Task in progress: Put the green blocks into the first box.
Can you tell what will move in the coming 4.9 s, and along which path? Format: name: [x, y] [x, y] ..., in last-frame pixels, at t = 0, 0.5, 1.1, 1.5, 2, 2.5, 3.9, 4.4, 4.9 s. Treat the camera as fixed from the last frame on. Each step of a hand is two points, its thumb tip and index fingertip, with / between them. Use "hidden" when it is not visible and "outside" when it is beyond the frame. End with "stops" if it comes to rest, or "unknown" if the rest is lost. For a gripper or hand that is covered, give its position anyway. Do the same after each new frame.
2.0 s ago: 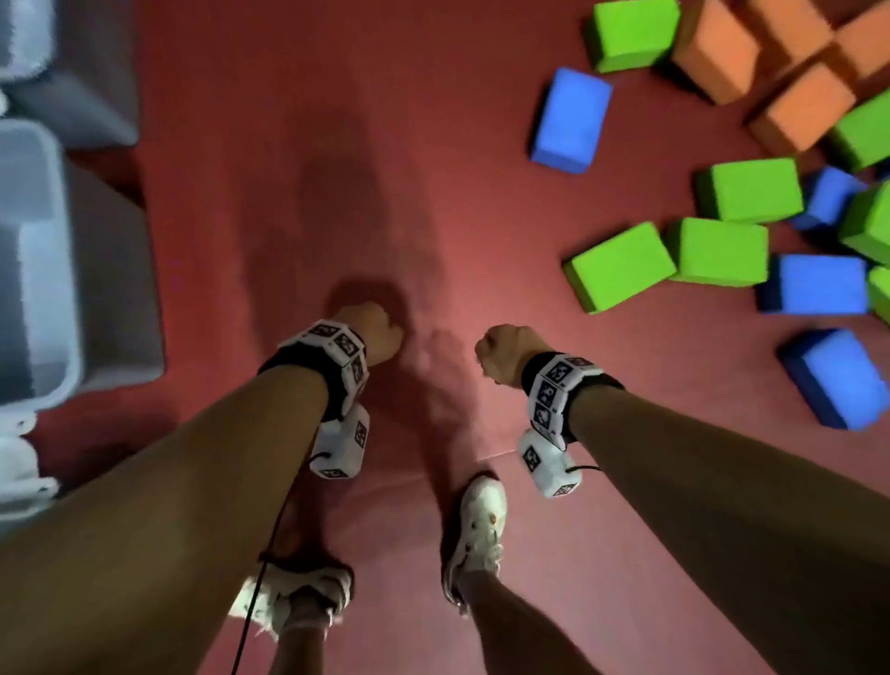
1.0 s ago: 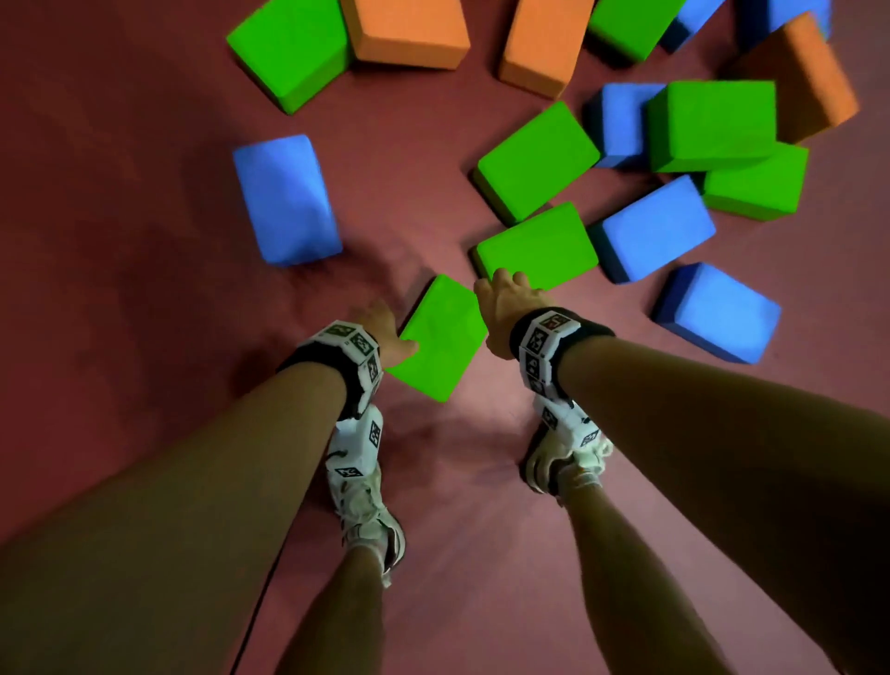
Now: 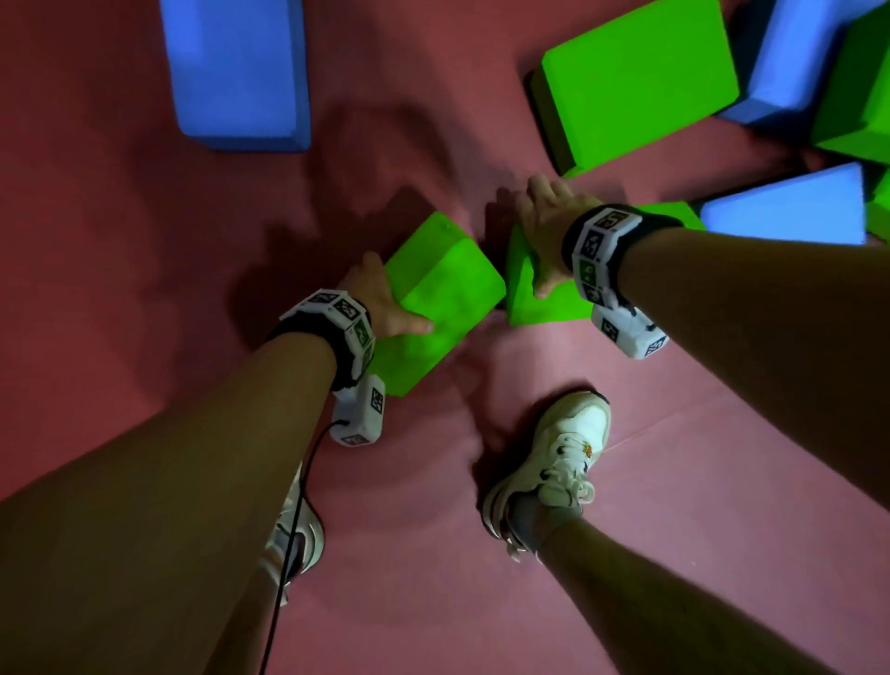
green foam block: [432, 299] [202, 313] outside outside outside outside outside outside outside
green foam block: [584, 264] [428, 250] outside outside outside outside outside outside outside
left hand: [431, 331]/[375, 275] [181, 327]/[105, 232] outside outside outside outside outside outside outside
right hand: [547, 302]/[529, 215] [420, 284]/[432, 133] outside outside outside outside outside outside outside

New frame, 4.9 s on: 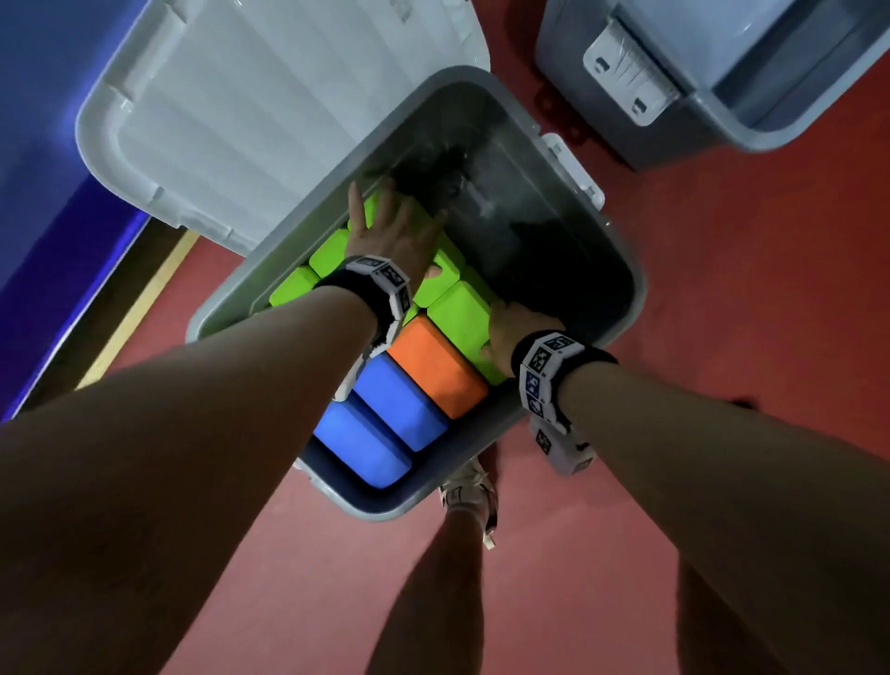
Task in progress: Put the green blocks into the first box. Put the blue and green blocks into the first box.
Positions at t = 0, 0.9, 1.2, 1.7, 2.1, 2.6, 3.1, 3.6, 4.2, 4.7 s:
left hand: [438, 271]/[438, 215] outside outside outside outside outside outside outside outside outside
right hand: [484, 342]/[500, 313] outside outside outside outside outside outside outside outside outside

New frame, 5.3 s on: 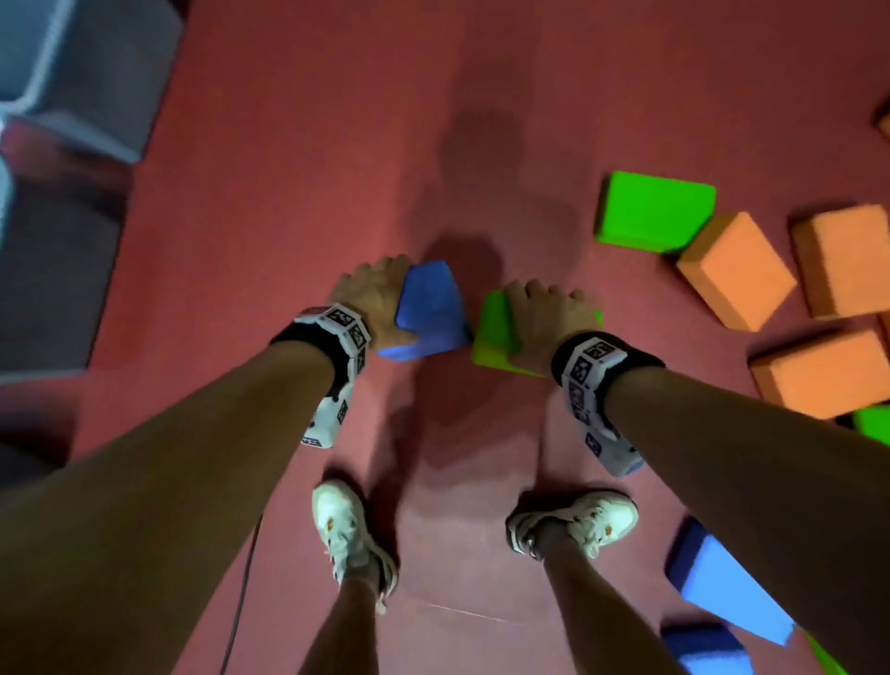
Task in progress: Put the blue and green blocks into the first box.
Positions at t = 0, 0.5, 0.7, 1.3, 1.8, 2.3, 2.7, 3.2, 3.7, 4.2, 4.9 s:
blue foam block: [424, 310] [14, 493] outside outside outside outside outside outside outside outside outside
green foam block: [517, 334] [134, 447] outside outside outside outside outside outside outside outside outside
left hand: [419, 346]/[407, 280] [26, 517]/[5, 475] outside outside outside outside outside outside outside outside unknown
right hand: [508, 356]/[518, 303] [101, 470]/[95, 416] outside outside outside outside outside outside outside outside outside

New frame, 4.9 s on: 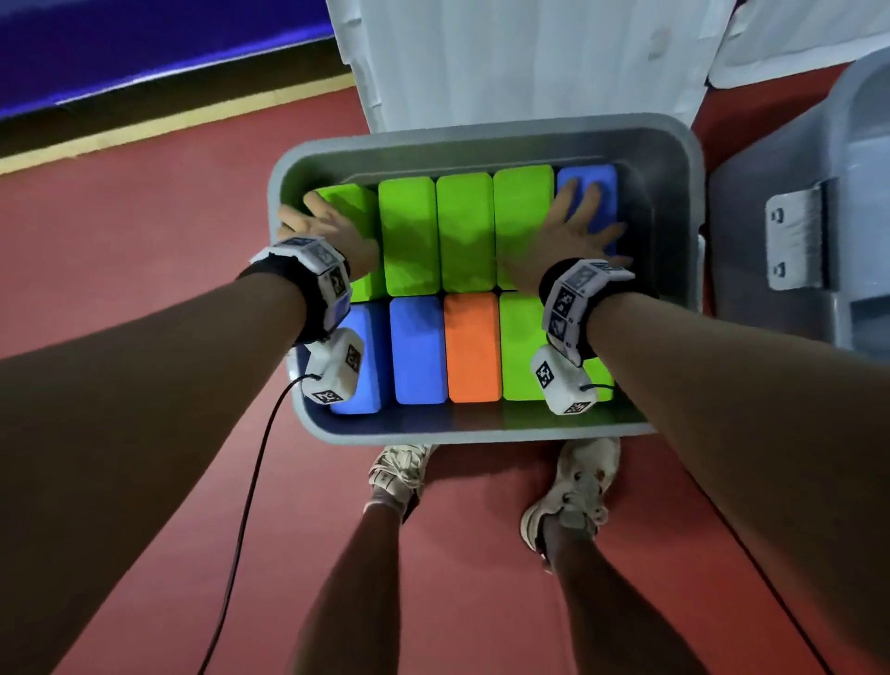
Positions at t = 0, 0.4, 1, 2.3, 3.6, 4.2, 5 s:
right hand: [503, 249]/[578, 188] [504, 256]/[591, 183] [514, 244]/[600, 177] [518, 313]/[605, 256] [538, 312]/[599, 250] [526, 314]/[602, 252] [526, 314]/[594, 251]

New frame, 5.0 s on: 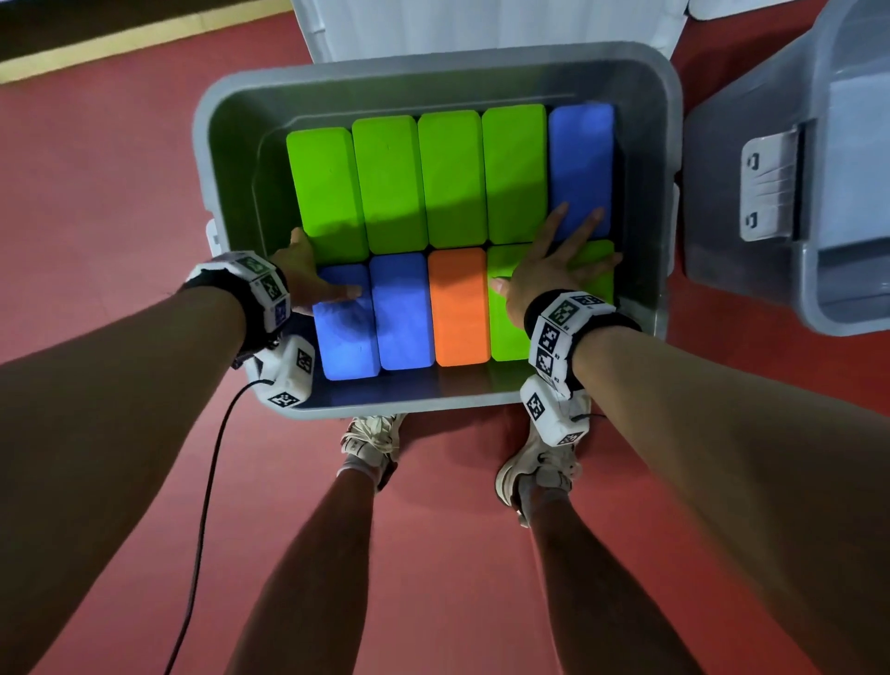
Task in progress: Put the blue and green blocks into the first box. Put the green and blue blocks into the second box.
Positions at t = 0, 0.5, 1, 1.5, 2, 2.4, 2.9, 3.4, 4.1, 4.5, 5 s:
left hand: [359, 290]/[302, 239] [365, 277]/[319, 263] [543, 211]/[539, 218] outside outside outside outside outside outside outside outside
right hand: [494, 278]/[567, 209] [502, 283]/[562, 211] [697, 318]/[699, 328] outside outside outside outside outside outside outside outside

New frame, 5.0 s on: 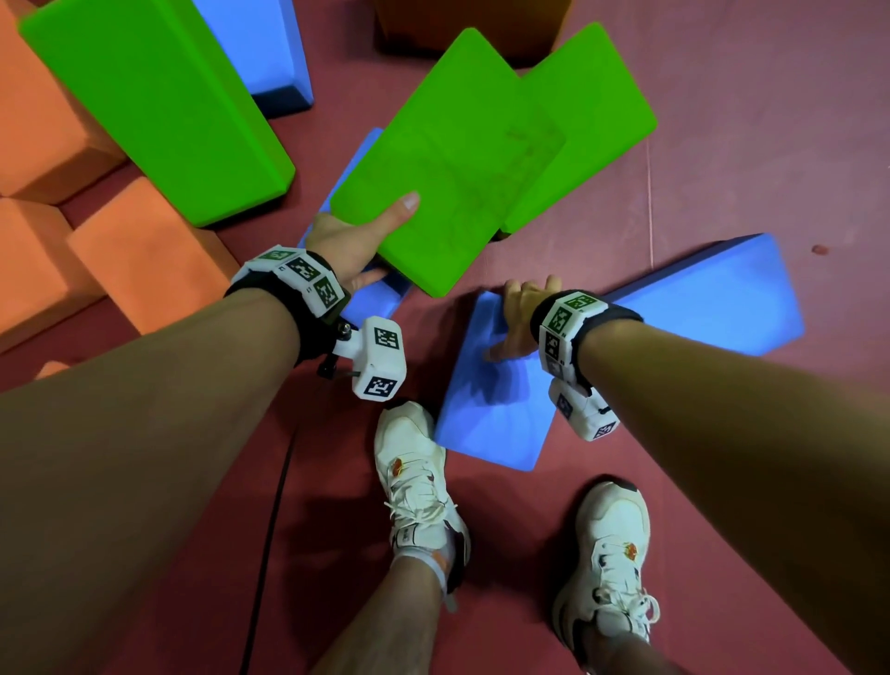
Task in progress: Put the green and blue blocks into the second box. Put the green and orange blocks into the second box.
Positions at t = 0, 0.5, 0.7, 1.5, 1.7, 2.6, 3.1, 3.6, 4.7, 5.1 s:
green foam block: [448, 161] [379, 224] [240, 367] outside outside outside outside outside outside outside
blue foam block: [498, 381] [500, 364] [517, 377] outside outside outside outside outside outside outside
left hand: [414, 191]/[372, 205] [362, 215]/[246, 207] [255, 365]/[92, 302] outside outside outside outside outside outside outside
right hand: [487, 350]/[524, 298] [500, 375]/[522, 300] [506, 420]/[505, 299] outside outside outside outside outside outside outside

